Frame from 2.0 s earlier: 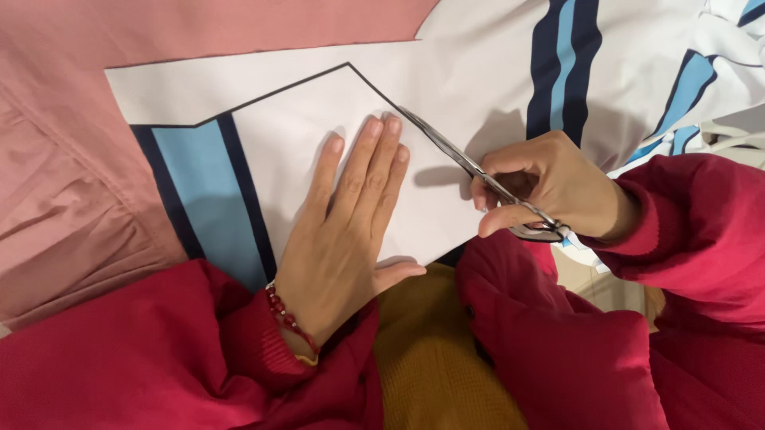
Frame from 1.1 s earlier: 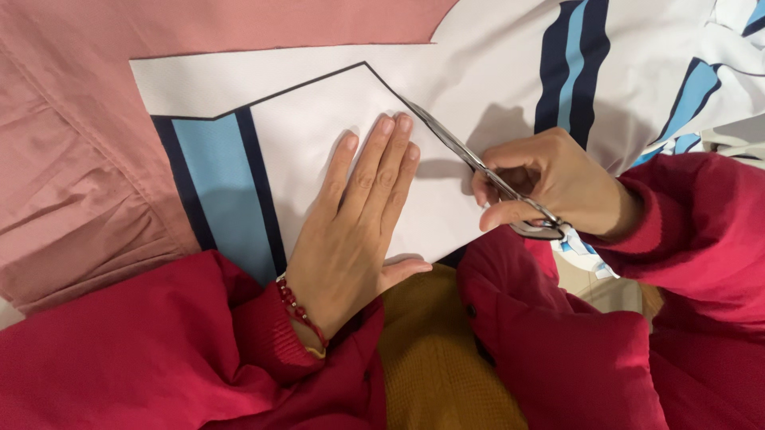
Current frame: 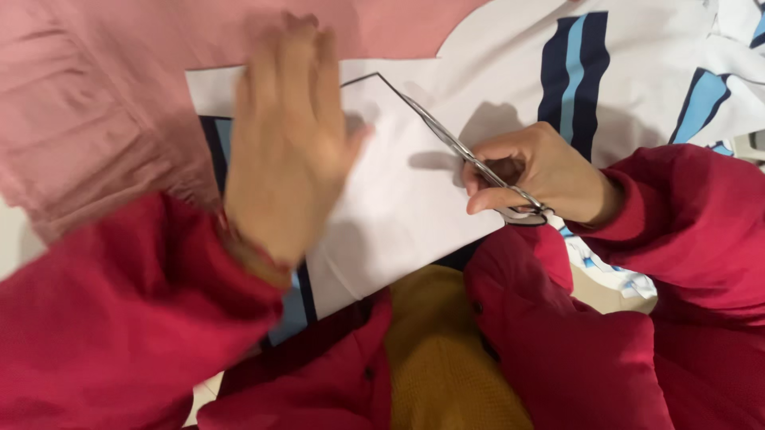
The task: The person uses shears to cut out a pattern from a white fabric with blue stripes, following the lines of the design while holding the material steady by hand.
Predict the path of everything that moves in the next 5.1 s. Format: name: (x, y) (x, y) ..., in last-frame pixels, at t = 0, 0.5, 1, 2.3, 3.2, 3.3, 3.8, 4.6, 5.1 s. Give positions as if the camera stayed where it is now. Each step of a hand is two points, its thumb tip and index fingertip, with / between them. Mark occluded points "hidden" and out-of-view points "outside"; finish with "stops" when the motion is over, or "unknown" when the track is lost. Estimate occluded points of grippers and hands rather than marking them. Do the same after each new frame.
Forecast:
metal shears: (472, 160) (467, 157) (470, 169) (469, 174) (473, 167) (468, 159) (458, 146) (478, 75) (544, 33)
white fabric panel with wide light-blue stripe: (347, 203) (345, 210) (353, 207) (353, 219) (356, 218) (355, 216) (355, 214) (376, 244) (347, 223)
large white fabric with navy and blue stripes: (604, 84) (604, 84) (604, 84) (604, 84) (604, 84) (604, 84) (604, 84) (604, 84) (619, 39)
left hand: (366, 128)/(319, 31) (373, 91)/(355, 68) (384, 124)/(420, 83) (398, 134)/(428, 115) (410, 126)/(435, 119) (410, 128)/(433, 121) (415, 119)/(411, 135) (380, 262)/(388, 258) (433, 170)/(447, 168)
right hand: (469, 213)/(475, 196) (471, 210)/(457, 188) (491, 245)/(475, 201) (479, 249)/(469, 194) (475, 242)/(469, 183) (466, 234)/(458, 175) (450, 220)/(451, 162) (473, 87)/(483, 66) (505, 76)/(506, 51)

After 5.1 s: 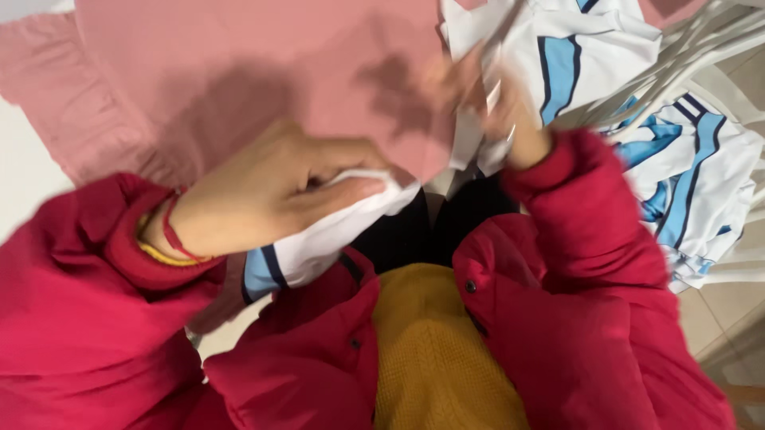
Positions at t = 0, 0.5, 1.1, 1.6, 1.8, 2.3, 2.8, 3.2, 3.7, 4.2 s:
metal shears: (494, 66) (530, 49) (483, 16) (500, 29) (536, 5) (461, 217) (405, 245) (407, 242) (412, 245) (403, 237)
white fabric panel with wide light-blue stripe: (317, 239) (290, 91) (360, 77) (364, 94) (399, 105) (387, 138) (371, 167) stops
large white fabric with navy and blue stripes: (556, 66) (395, 127) stops
left hand: (378, 190)/(393, 188) (239, 93)/(247, 61) (281, 154)/(246, 107) (325, 202)/(319, 175) (373, 229)/(369, 205) (348, 217)/(336, 203) (368, 219)/(368, 215) (370, 220)/(371, 213) stops
right hand: (464, 104)/(464, 82) (496, 75)/(499, 60) outside (487, 13)/(497, 3) (534, 9)/outside (468, 248)/(455, 219) (409, 280)/(404, 259) (407, 282)/(411, 257) (409, 286)/(421, 263) (402, 278)/(411, 255)

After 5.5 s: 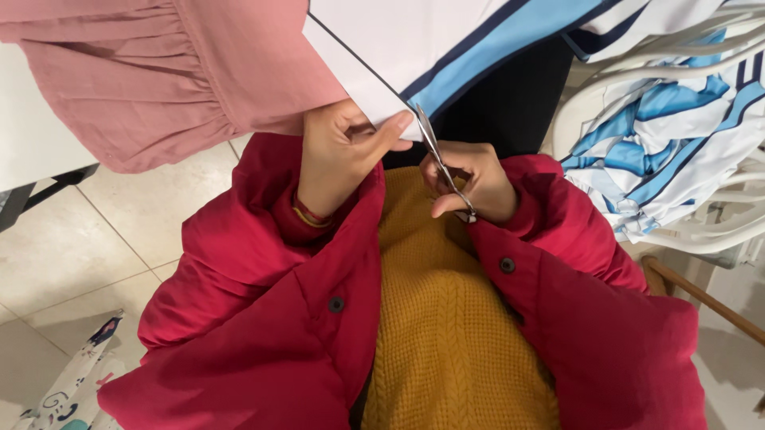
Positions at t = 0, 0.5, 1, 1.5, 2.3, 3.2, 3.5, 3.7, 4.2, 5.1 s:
metal shears: (439, 160) (438, 151) (442, 152) (445, 154) (438, 141) (440, 130) (444, 131) (448, 131) (444, 122) (442, 113)
white fabric panel with wide light-blue stripe: (442, 38) (447, 35) (449, 30) (449, 24) (461, 24) (493, 13) (502, 12) (509, 8) outside outside
left hand: (404, 117)/(408, 110) (406, 125)/(408, 117) (405, 127)/(407, 115) (409, 131)/(407, 118) (413, 138)/(412, 124) (420, 143)/(421, 127) (422, 143)/(424, 129) (426, 144)/(428, 127) (426, 147)/(432, 132) (435, 153)/(438, 135)
right hand: (433, 217)/(438, 188) (432, 210)/(446, 178) (439, 210)/(453, 177) (442, 213)/(456, 183) (433, 206)/(449, 169) (438, 203)/(458, 167) (442, 204)/(463, 169) (444, 202)/(468, 172) (444, 198)/(467, 173) (445, 185)/(472, 168)

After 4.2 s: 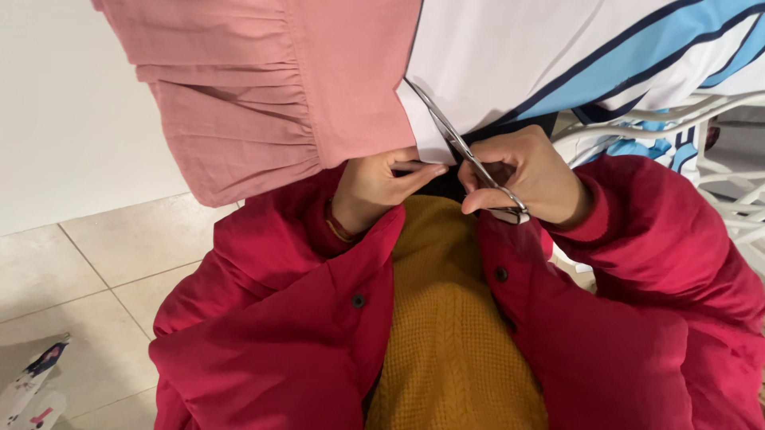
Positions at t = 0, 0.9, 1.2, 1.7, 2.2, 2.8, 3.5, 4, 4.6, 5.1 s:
metal shears: (461, 147) (461, 139) (465, 133) (486, 159) (529, 150) (554, 176) (597, 213) (701, 322) (646, 160) (588, 109)
white fabric panel with wide light-blue stripe: (550, 50) (557, 36) (557, 36) (557, 36) (557, 36) outside (613, 171) (682, 245) (647, 193) (647, 193)
large white fabric with navy and blue stripes: (687, 74) (687, 74) (687, 74) (687, 74) (687, 74) (687, 74) (687, 74) (687, 74) (687, 74) outside
left hand: (438, 169)/(443, 157) (448, 174)/(450, 160) (445, 172)/(445, 162) (81, 135)/(69, 123) (256, 141)/(252, 136) (401, 124)/(411, 143) (606, 194)/(598, 196) (673, 198)/(654, 208) (612, 56)/(626, 31) outside
right hand: (461, 213)/(478, 193) (462, 201)/(484, 188) (461, 193)/(483, 182) (474, 205)/(479, 194) (487, 188)/(494, 160) (521, 167)/(540, 154) (582, 200)/(599, 206) (681, 308)/(719, 326) (624, 144)/(635, 152) (573, 90)/(583, 102)

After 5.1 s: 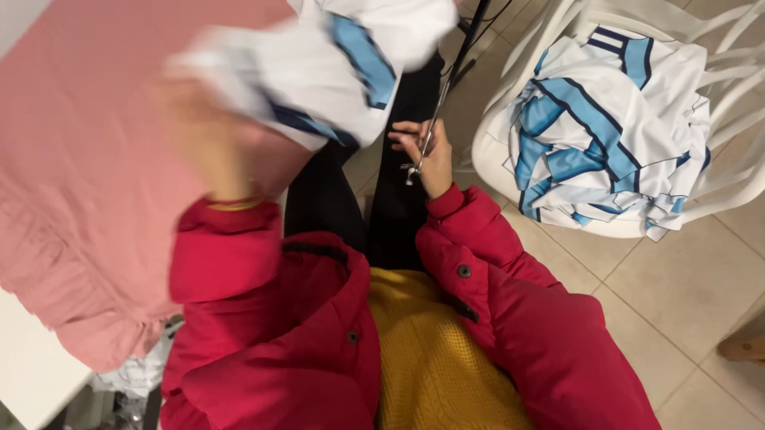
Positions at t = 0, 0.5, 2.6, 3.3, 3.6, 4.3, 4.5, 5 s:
metal shears: (429, 134) (428, 130) hidden (352, 245) (360, 245) (357, 240) (356, 237) (347, 187)
large white fabric with navy and blue stripes: (317, 72) (183, 83) (282, 140) (292, 156) (298, 159) (295, 161) (295, 159) (291, 165)
left hand: (216, 91)/(221, 91) (121, 130)/(102, 73) (230, 286)/(201, 254) (280, 253)/(276, 237) (280, 243)/(276, 227) (280, 229)/(274, 219) (280, 228)/(276, 227) (276, 238)/(275, 229)

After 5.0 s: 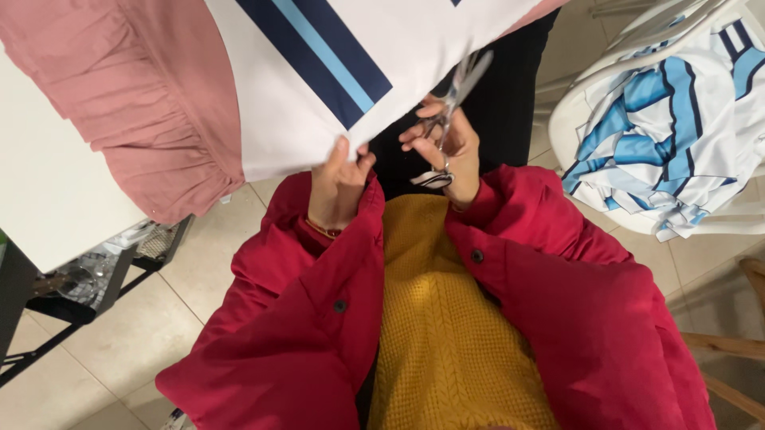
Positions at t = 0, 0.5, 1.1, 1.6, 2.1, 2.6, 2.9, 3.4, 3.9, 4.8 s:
metal shears: (446, 117) (417, 191) (410, 187) (412, 190) (408, 183) (409, 183) (411, 181) (404, 169) stops
large white fabric with navy and blue stripes: (388, 60) (382, 67) (386, 84) (387, 87) (391, 86) (392, 86) (394, 84) (398, 82) (405, 81) (414, 77)
left hand: (339, 139)/(339, 128) (354, 147)/(354, 142) (375, 161)/(375, 159) (374, 169)/(376, 164) (384, 177)/(383, 168) (384, 173)/(382, 166) (379, 180)/(386, 167) (382, 179)/(383, 166) (386, 175)/(382, 168) (387, 174)/(373, 161)
right hand: (415, 143)/(425, 118) (417, 232)/(411, 205) (401, 232)/(411, 203) (409, 237)/(413, 206) (398, 229)/(409, 203) (399, 226)/(413, 206) (401, 225)/(417, 206) (398, 220)/(408, 197) (394, 216)/(410, 193) (397, 217)/(413, 199)

